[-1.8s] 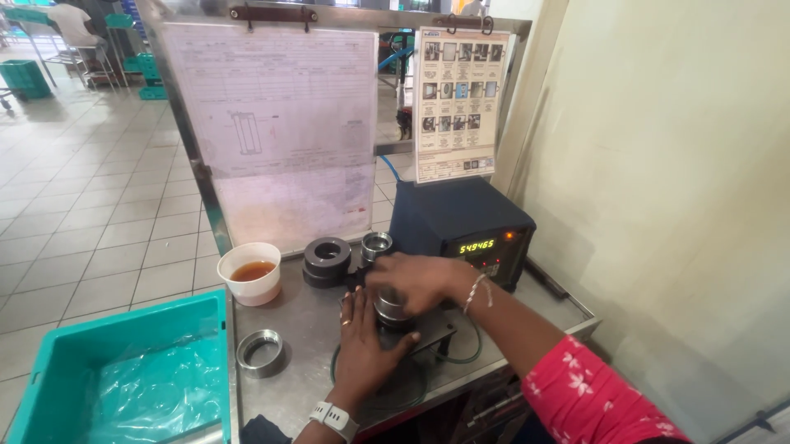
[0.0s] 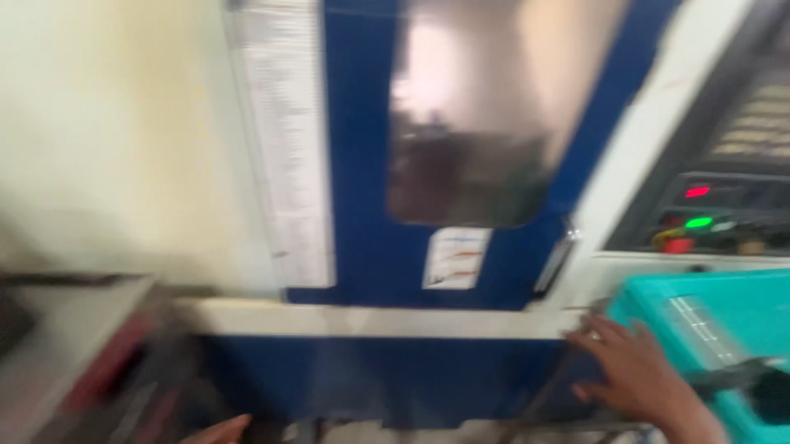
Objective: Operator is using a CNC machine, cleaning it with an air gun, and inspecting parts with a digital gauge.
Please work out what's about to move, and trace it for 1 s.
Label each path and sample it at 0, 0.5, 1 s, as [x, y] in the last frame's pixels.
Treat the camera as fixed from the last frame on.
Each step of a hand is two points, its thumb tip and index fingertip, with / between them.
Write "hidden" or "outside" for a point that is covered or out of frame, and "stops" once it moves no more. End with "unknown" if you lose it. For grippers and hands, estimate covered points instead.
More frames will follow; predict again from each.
black air gun: [731, 377] [734, 345] hidden
right hand: [573, 385]/[560, 330] [723, 366]/[717, 351] [789, 365]/outside

